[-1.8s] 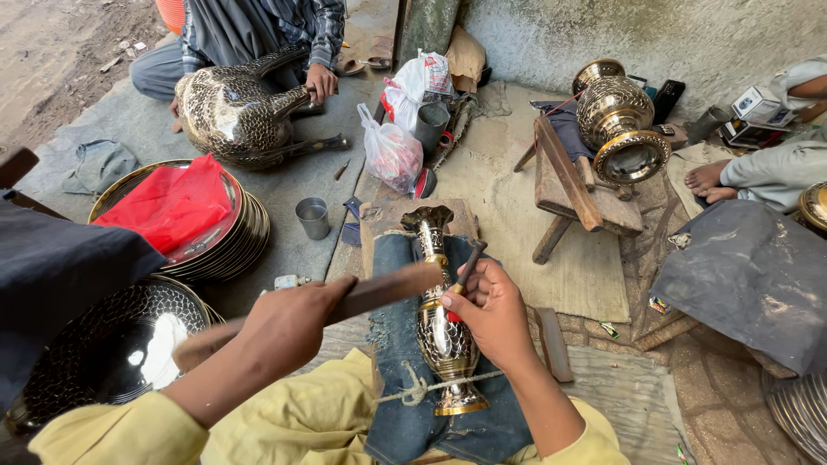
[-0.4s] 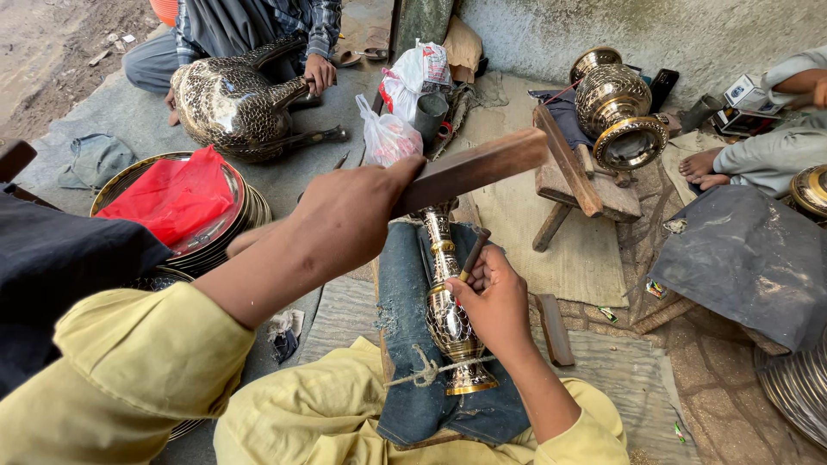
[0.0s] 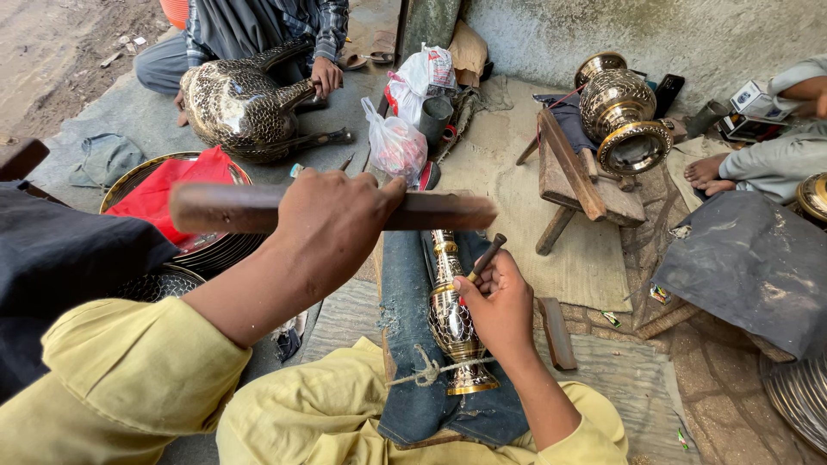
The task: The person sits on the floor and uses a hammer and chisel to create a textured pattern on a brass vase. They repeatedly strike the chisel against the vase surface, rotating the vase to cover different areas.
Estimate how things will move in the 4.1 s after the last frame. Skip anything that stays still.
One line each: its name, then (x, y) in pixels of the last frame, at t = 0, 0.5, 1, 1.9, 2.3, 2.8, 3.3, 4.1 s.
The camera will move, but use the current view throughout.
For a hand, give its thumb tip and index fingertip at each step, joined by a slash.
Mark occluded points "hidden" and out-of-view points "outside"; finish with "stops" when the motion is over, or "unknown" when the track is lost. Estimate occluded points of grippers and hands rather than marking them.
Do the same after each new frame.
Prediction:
long wooden mallet stick: (333, 211) (419, 190) (282, 362) (318, 411) (307, 386) (318, 383) (330, 370) (336, 363)
small metal chisel with red band: (479, 265) (472, 263) (571, 342) (431, 304) (421, 311) (435, 311) (440, 308) (456, 308)
left hand: (368, 212)/(380, 199) (393, 207)/(426, 183) (313, 378)/(299, 324) (328, 426)/(310, 375) (317, 400)/(296, 341) (323, 391)/(326, 328) (336, 378)/(330, 317) (344, 372)/(353, 305)
right hand: (455, 278)/(472, 267) (451, 282)/(467, 272) (551, 351)/(559, 334) (436, 328)/(429, 298) (428, 333)/(415, 297) (433, 331)/(433, 297) (439, 330)/(437, 298) (447, 326)/(444, 297)

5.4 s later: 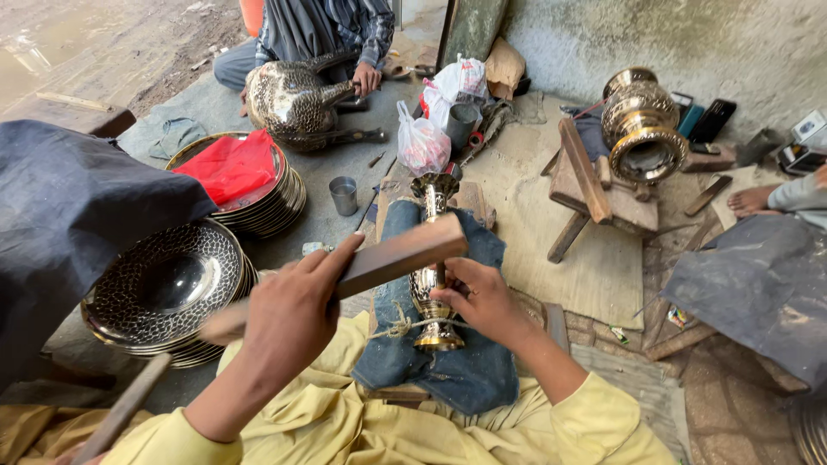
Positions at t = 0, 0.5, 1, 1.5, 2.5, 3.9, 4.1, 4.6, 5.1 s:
long wooden mallet stick: (336, 278) (351, 263) (326, 277) (362, 267) (348, 259) (429, 236) (425, 234) (420, 225) (400, 257)
small metal chisel with red band: (447, 275) (448, 277) (450, 282) (449, 281) (456, 284) (475, 269) (475, 268) (511, 256) (486, 207)
slender patterned brass vase: (434, 271) (434, 271) (434, 271) (434, 271) (434, 271) (434, 271) (434, 271) (434, 271) (442, 250)
left hand: (331, 288)/(354, 234) (340, 284)/(370, 225) (342, 283)/(375, 221) (353, 276)/(385, 218) (365, 266)/(409, 213) (437, 241)/(448, 213) (443, 237)/(453, 207) (409, 252)/(414, 220) (427, 248)/(414, 237)
right hand: (432, 294)/(440, 269) (436, 295)/(441, 275) (437, 297)/(441, 274) (438, 297)/(443, 278) (447, 295)/(451, 277) (455, 283)/(464, 263) (455, 282)/(465, 260) (486, 254)/(499, 242) (468, 207)/(482, 194)

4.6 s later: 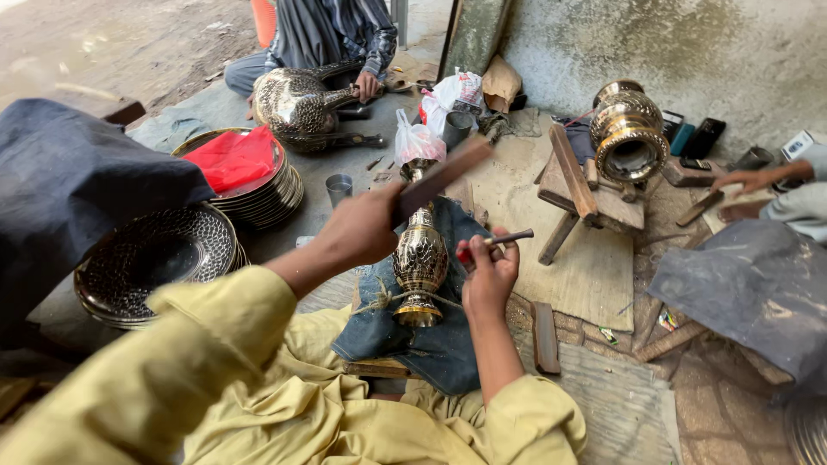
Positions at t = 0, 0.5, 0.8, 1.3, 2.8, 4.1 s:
long wooden mallet stick: (404, 204) (389, 245) (374, 251) (316, 261) (315, 239) (322, 236)
small metal chisel with red band: (495, 243) (472, 197) (458, 191) (418, 236) (418, 237) (430, 240)
left hand: (394, 229)/(399, 201) (415, 235)/(403, 228) (399, 246)/(391, 234) (349, 295)/(332, 248) (308, 266)/(324, 199) (318, 252)/(348, 191)
right hand: (471, 241)/(484, 231) (454, 197)/(468, 186) (437, 202)/(448, 184) (412, 257)/(411, 231) (412, 255)/(417, 234) (420, 259)/(422, 238)

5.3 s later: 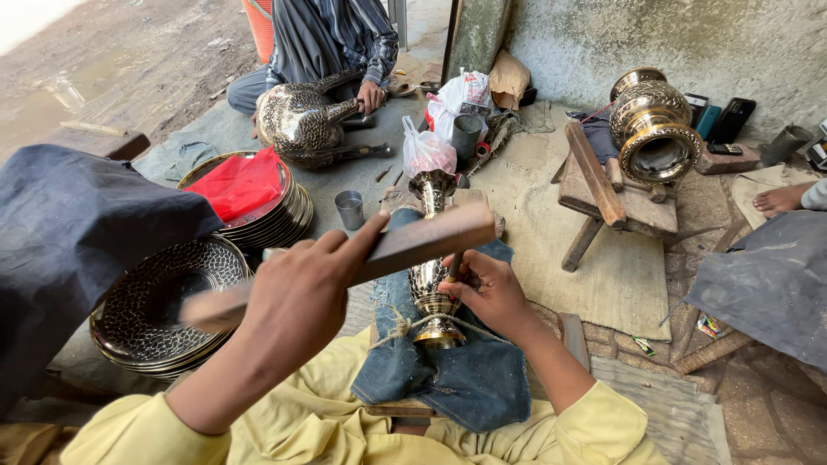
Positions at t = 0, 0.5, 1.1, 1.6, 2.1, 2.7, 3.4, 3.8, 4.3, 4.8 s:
long wooden mallet stick: (341, 266) (360, 253) (382, 247) (376, 244) (357, 241) (380, 239) (369, 232) (421, 226) (401, 270) (339, 280)
small metal chisel with red band: (454, 270) (458, 267) (461, 270) (468, 266) (468, 271) (474, 271) (479, 272) (518, 250) (476, 202) (425, 263)
slender patterned brass vase: (435, 270) (435, 270) (435, 270) (435, 270) (435, 270) (435, 270) (435, 270) (435, 270) (448, 257) (438, 268)
left hand: (346, 272)/(379, 208) (342, 268)/(386, 207) (374, 259)/(412, 192) (382, 249)/(423, 193) (398, 241)/(438, 190) (419, 241)/(457, 190) (424, 236)/(451, 193) (420, 251)/(423, 207) (423, 257)/(417, 247) (381, 305)/(358, 267)
right hand: (442, 289)/(447, 268) (445, 287)/(448, 267) (449, 286)/(453, 265) (450, 283)/(455, 265) (453, 284)/(459, 266) (458, 287)/(462, 266) (460, 289)/(467, 267) (494, 246)/(506, 238) (451, 215)/(463, 202) (427, 288)/(423, 261)

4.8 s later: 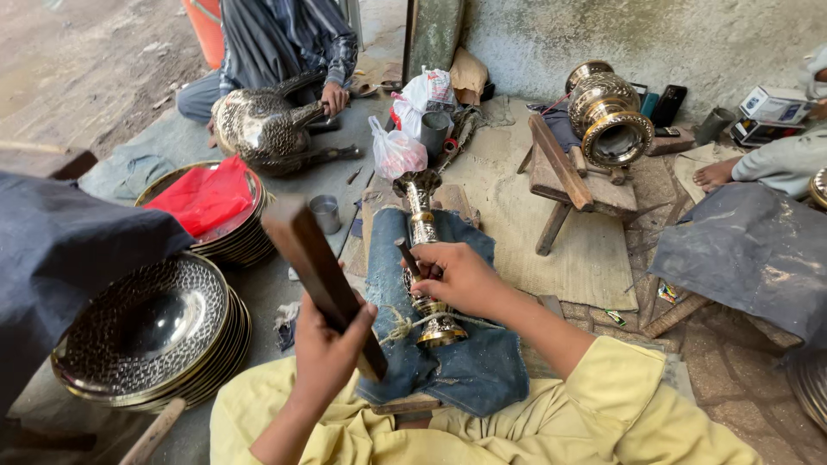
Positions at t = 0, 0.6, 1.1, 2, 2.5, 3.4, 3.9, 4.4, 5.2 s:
long wooden mallet stick: (328, 287) (286, 321) (299, 305) (306, 324) (309, 313) (320, 295) (306, 314) (316, 305) (318, 297)
small metal chisel with red band: (411, 264) (396, 269) (406, 269) (412, 273) (417, 272) (428, 270) (433, 270) (440, 282) (446, 279)
left hand: (373, 308)/(345, 272) (304, 342)/(281, 289) (305, 331)/(298, 268) (315, 325)/(295, 267) (310, 328)/(309, 268) (316, 319)/(324, 249) (321, 309)/(336, 247) (325, 312)/(348, 248) (342, 297)/(366, 232)
right hand: (415, 288)/(408, 261) (409, 288)/(387, 256) (409, 289)/(404, 258) (413, 294)/(408, 261) (418, 292)/(416, 264) (423, 290)/(426, 263) (427, 293)/(432, 272) (431, 297)/(434, 275) (436, 297)/(444, 284)

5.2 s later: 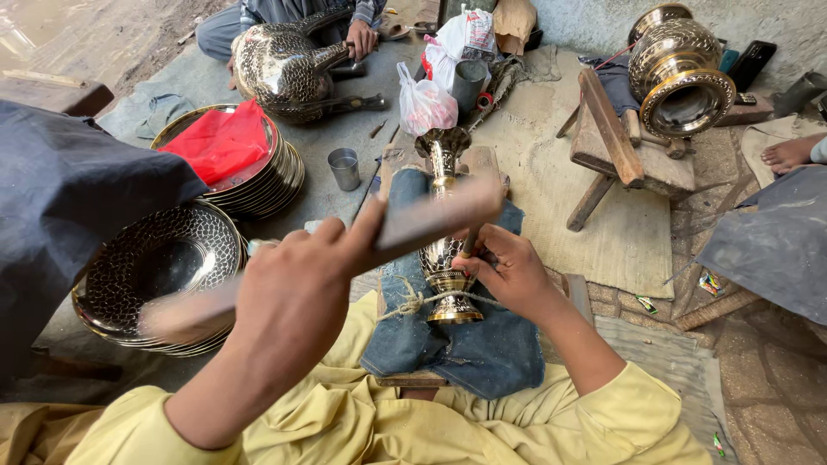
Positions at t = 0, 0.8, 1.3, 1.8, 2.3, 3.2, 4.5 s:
long wooden mallet stick: (323, 258) (387, 235) (354, 240) (329, 229) (376, 215) (433, 211) (296, 292)
small metal chisel with red band: (468, 245) (471, 246) (473, 242) (474, 239) (471, 246) (475, 249) (531, 259)
left hand: (350, 260)/(380, 187) (363, 247)/(407, 175) (372, 241)/(416, 175) (375, 228)/(427, 159) (391, 224)/(440, 157) (431, 215)/(480, 153) (304, 307)/(308, 259)
right hand: (456, 264)/(465, 251) (458, 262)/(466, 248) (457, 261)/(462, 244) (457, 258)/(460, 238) (457, 259)/(464, 246) (463, 262)/(470, 249) (505, 268)/(511, 258)

